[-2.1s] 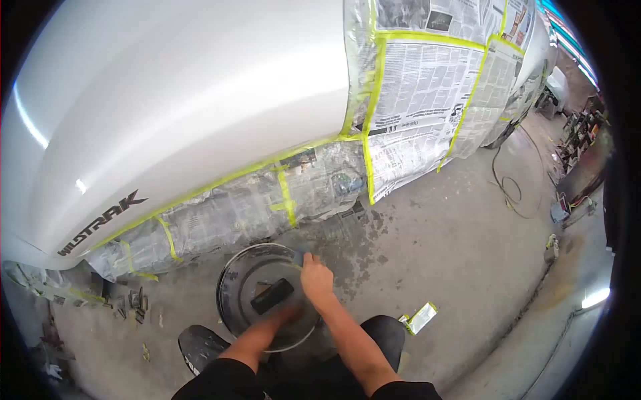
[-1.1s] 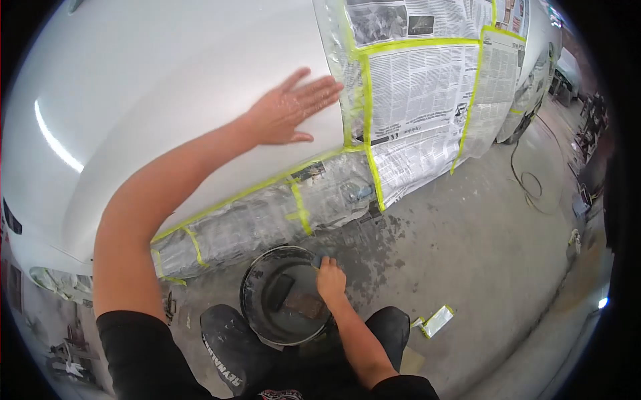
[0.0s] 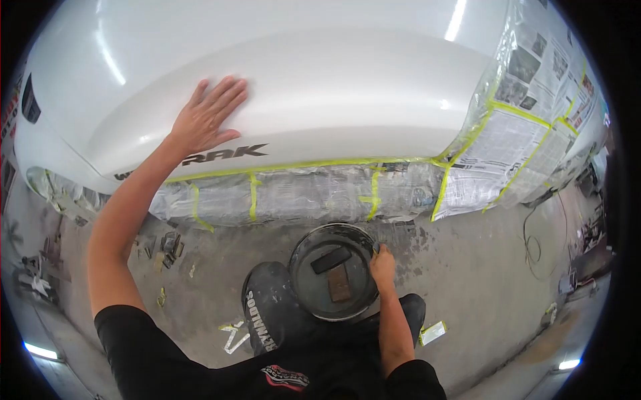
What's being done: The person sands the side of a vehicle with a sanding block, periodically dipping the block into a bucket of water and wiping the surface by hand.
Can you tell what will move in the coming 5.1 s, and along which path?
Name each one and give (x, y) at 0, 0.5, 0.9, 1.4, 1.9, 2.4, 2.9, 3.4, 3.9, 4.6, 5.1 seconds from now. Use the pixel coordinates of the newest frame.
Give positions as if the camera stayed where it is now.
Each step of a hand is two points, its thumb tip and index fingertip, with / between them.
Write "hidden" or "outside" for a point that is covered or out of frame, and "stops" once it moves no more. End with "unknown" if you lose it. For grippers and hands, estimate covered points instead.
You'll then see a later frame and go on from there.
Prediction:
dark sandpaper pad with yellow edge: (378, 251) (371, 235) (367, 239) (372, 261) (377, 257) (380, 255) (377, 257) (372, 260) (330, 257) hidden hidden
left hand: (240, 134)/(245, 90) (347, 228)/(344, 221) (349, 236)/(349, 234) (357, 267)/(356, 269) (343, 291)/(342, 290) (435, 93)/(464, 78) (425, 114)/(455, 83) (227, 128)/(234, 86) (122, 100)/(100, 116) stops
right hand: (376, 253)/(380, 247) (378, 237)/(377, 235) (376, 242)/(380, 238) (372, 261)/(375, 252) (383, 261)/(382, 253) (385, 260)/(385, 253) (382, 261)/(382, 254) (373, 261)/(373, 254) (325, 267)/(326, 250) (316, 283)/(315, 280) (314, 285)/(315, 284)

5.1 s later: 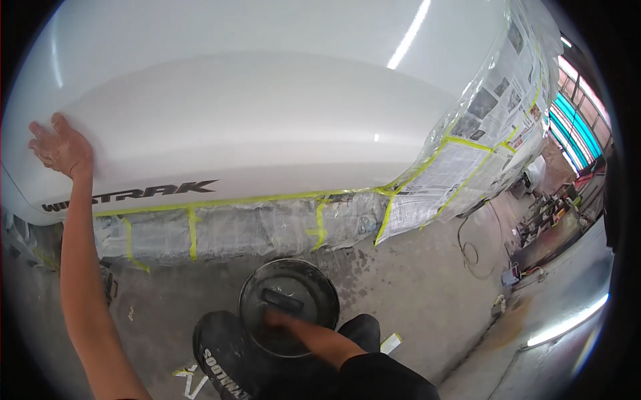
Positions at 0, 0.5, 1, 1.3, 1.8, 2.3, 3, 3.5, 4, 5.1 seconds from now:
dark sandpaper pad with yellow edge: hidden (239, 123) (216, 121) (367, 130) (337, 126) (260, 115) (308, 124) (309, 123) (381, 124) (297, 119)
right hand: (264, 320)/(264, 318) (264, 152)/(234, 122) (243, 149)/(220, 116) (340, 154)/(330, 117) (323, 148)/(310, 119) (267, 157)/(244, 115) (295, 148)/(279, 112) (290, 149)/(272, 110) (341, 131)/(367, 108) (279, 129)/(324, 112)

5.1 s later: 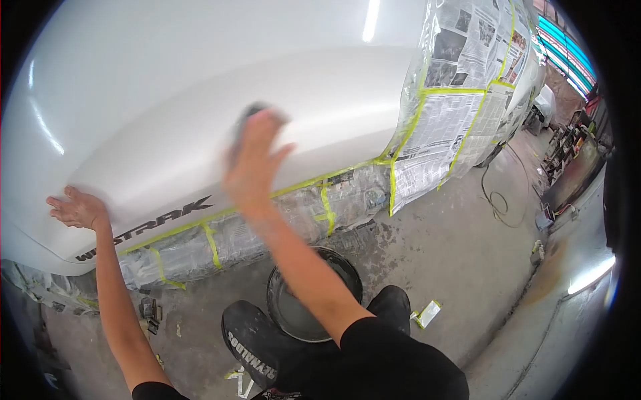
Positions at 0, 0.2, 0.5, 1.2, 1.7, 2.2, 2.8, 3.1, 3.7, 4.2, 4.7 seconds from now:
dark sandpaper pad with yellow edge: (254, 125) (356, 102) (229, 148) (389, 89) (382, 103) (399, 85) (231, 140) (388, 100) (296, 115) (311, 109) (288, 119)
right hand: (243, 138)/(276, 110) (321, 111)/(352, 95) (229, 154)/(251, 120) (372, 87)/(390, 86) (372, 95)/(390, 96) (394, 79)/(404, 79) (230, 153)/(247, 120) (358, 108)/(376, 90) (294, 142)/(277, 109) (305, 146)/(285, 109) (287, 149)/(261, 116)

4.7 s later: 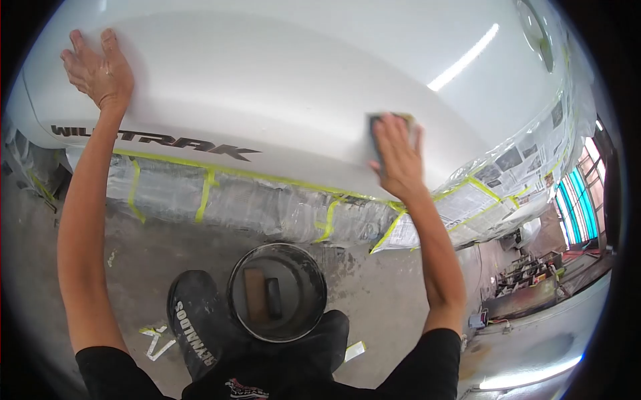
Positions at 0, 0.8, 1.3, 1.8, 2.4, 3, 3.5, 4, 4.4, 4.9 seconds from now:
dark sandpaper pad with yellow edge: (389, 137) (305, 106) (290, 108) (281, 105) (424, 147) (447, 161) (438, 152) (452, 169) (469, 164) (445, 169)
right hand: (364, 159)/(372, 118) (304, 136)/(297, 97) (296, 136)/(286, 99) (289, 134)/(293, 99) (402, 150)/(421, 141) (435, 146)/(447, 159) (430, 144)/(443, 154) (455, 161)/(456, 168) (467, 161)/(469, 162) (428, 162)/(447, 162)

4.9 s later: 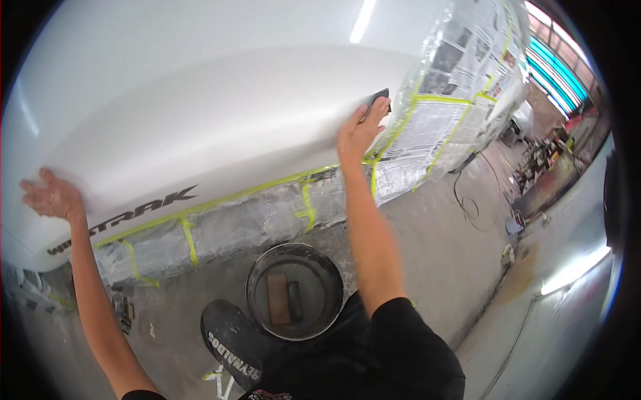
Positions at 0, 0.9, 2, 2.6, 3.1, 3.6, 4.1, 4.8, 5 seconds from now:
dark sandpaper pad with yellow edge: (377, 104) (382, 98) (397, 86) (181, 148) (229, 122) (171, 145) (145, 153) (197, 142) (142, 161)
right hand: (354, 107)/(376, 96) (361, 100)/(376, 93) (388, 91)/(397, 89) (198, 172)/(182, 135) (246, 153)/(225, 112) (193, 176)/(167, 139) (167, 177)/(140, 151) (200, 177)/(172, 144) (157, 194)/(134, 158)

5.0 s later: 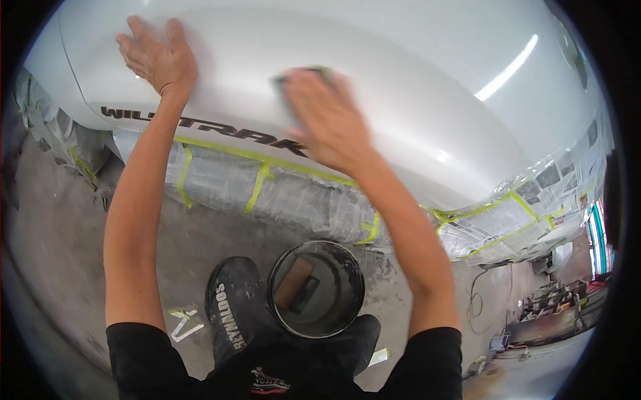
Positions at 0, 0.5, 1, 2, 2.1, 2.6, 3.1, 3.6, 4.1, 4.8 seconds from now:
dark sandpaper pad with yellow edge: (304, 94) (454, 156) (458, 158) (435, 156) (476, 174) (495, 175) (480, 180) (435, 160) (336, 140) (423, 173)
right hand: (294, 134)/(299, 85) (418, 147)/(454, 148) (442, 147)/(465, 159) (427, 153)/(456, 161) (458, 163)/(478, 173) (481, 168)/(493, 171) (466, 176)/(480, 178) (471, 180)/(483, 179) (325, 159)/(354, 132) (280, 290)/(283, 283)

